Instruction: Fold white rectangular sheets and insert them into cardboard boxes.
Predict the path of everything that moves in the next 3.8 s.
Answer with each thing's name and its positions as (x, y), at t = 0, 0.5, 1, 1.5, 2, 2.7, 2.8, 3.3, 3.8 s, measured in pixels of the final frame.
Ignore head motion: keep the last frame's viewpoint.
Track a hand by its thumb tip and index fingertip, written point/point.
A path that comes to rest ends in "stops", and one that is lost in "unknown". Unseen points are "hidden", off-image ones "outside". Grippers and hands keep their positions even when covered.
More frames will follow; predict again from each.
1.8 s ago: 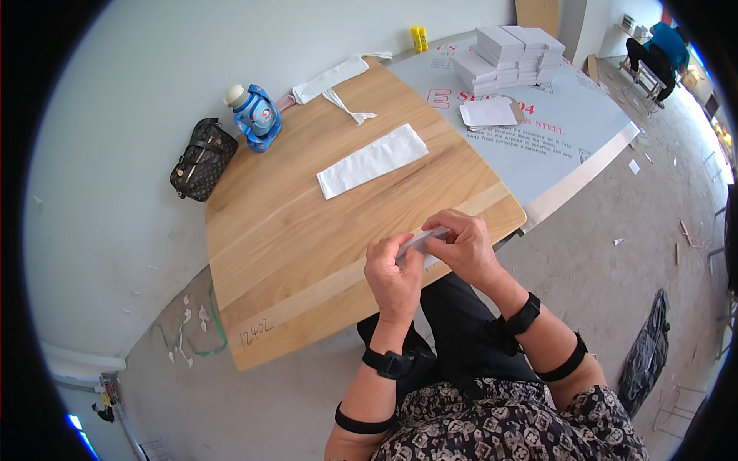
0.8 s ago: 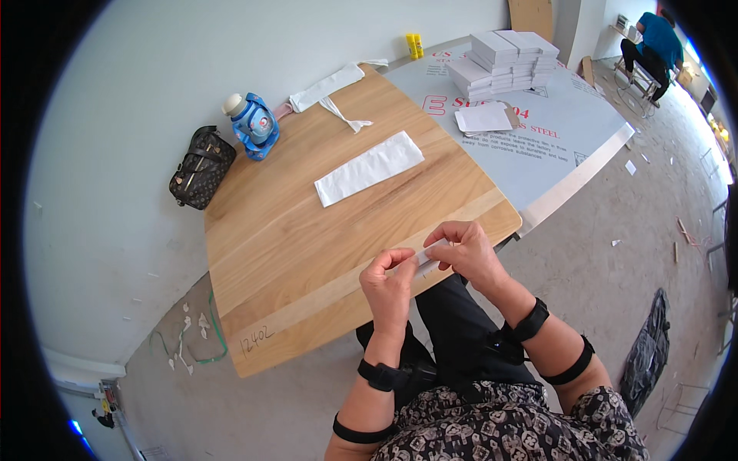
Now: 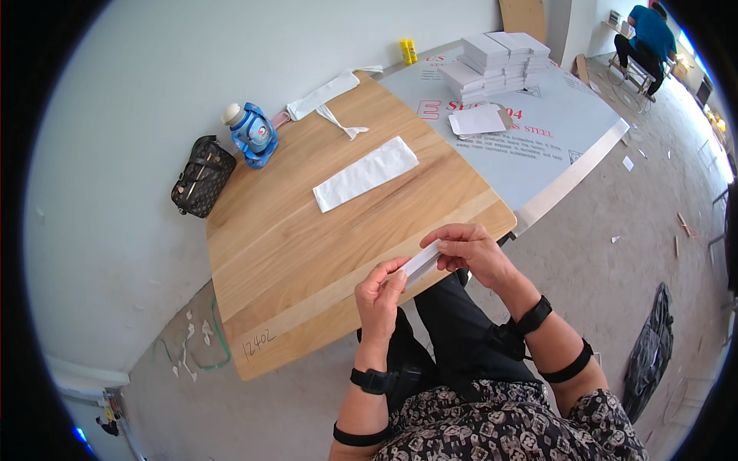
left hand: (402, 271)/(404, 259) (416, 280)/(418, 271) (414, 284)/(421, 272) (413, 287)/(422, 276) (419, 284)/(420, 277) (417, 275)/(411, 274) (416, 273)/(410, 272) (419, 271)/(409, 265) (403, 268)/(407, 267)
right hand: (438, 243)/(426, 244) (443, 247)/(431, 247) (442, 249)/(431, 249) (436, 259)/(433, 256) (437, 262)/(434, 258) (437, 262)/(432, 255) (437, 262)/(432, 254) (436, 254)/(429, 250) (438, 241)/(429, 246)

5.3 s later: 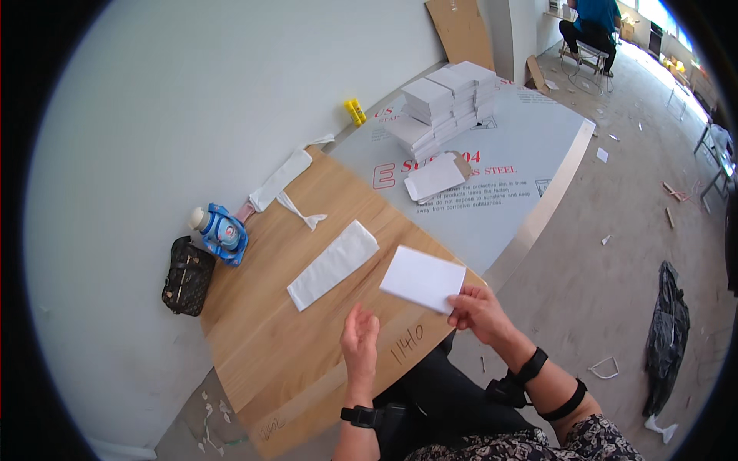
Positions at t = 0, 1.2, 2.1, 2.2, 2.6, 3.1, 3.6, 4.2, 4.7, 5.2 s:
white cardboard box: (423, 279) (406, 127) stops
stack of white rectangular sheets: (333, 264) (333, 264) (339, 293) (337, 313) (340, 347) (352, 353) (345, 365) (349, 365) (351, 361) (354, 356)
left hand: (372, 321)/(359, 305) (378, 329)/(366, 314) (316, 322)/(307, 323) (316, 340)/(306, 339) (323, 375)/(312, 366) (335, 381)/(329, 374) (331, 388)/(324, 385) (365, 393)/(341, 375) (345, 377)/(339, 380) (337, 381)/(336, 384)
right hand: (448, 298)/(445, 302) (404, 244)/(404, 243) (381, 272)/(383, 266) (382, 291)/(384, 286) (379, 324)/(381, 300) (355, 383)/(351, 375) (354, 385)/(351, 375) (353, 373)/(349, 368) (349, 371)/(350, 372) (341, 377)/(350, 381)

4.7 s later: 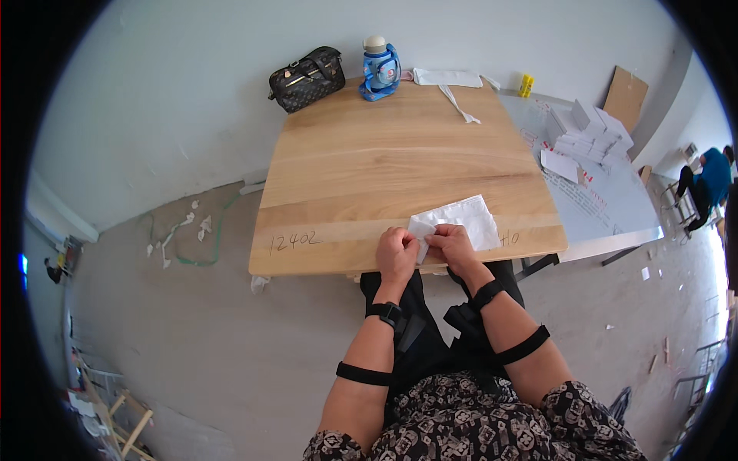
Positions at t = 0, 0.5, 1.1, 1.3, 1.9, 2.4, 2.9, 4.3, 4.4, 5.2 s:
left hand: (417, 240)/(409, 239) (406, 239)/(401, 242) (398, 239)/(396, 245) (401, 238)/(397, 244) (400, 237)/(398, 244) (375, 232)/(376, 238) (404, 239)/(400, 243) (398, 239)/(396, 239) (405, 240)/(403, 239) (406, 237)/(403, 241)

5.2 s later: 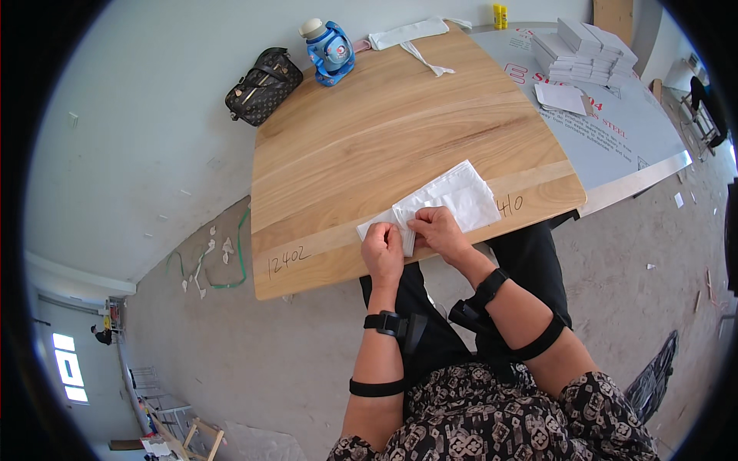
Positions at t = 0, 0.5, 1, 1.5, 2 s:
left hand: (394, 226)/(393, 231) (391, 225)/(390, 229) (355, 231)/(357, 234) (392, 227)/(390, 232) (398, 231)/(393, 231)

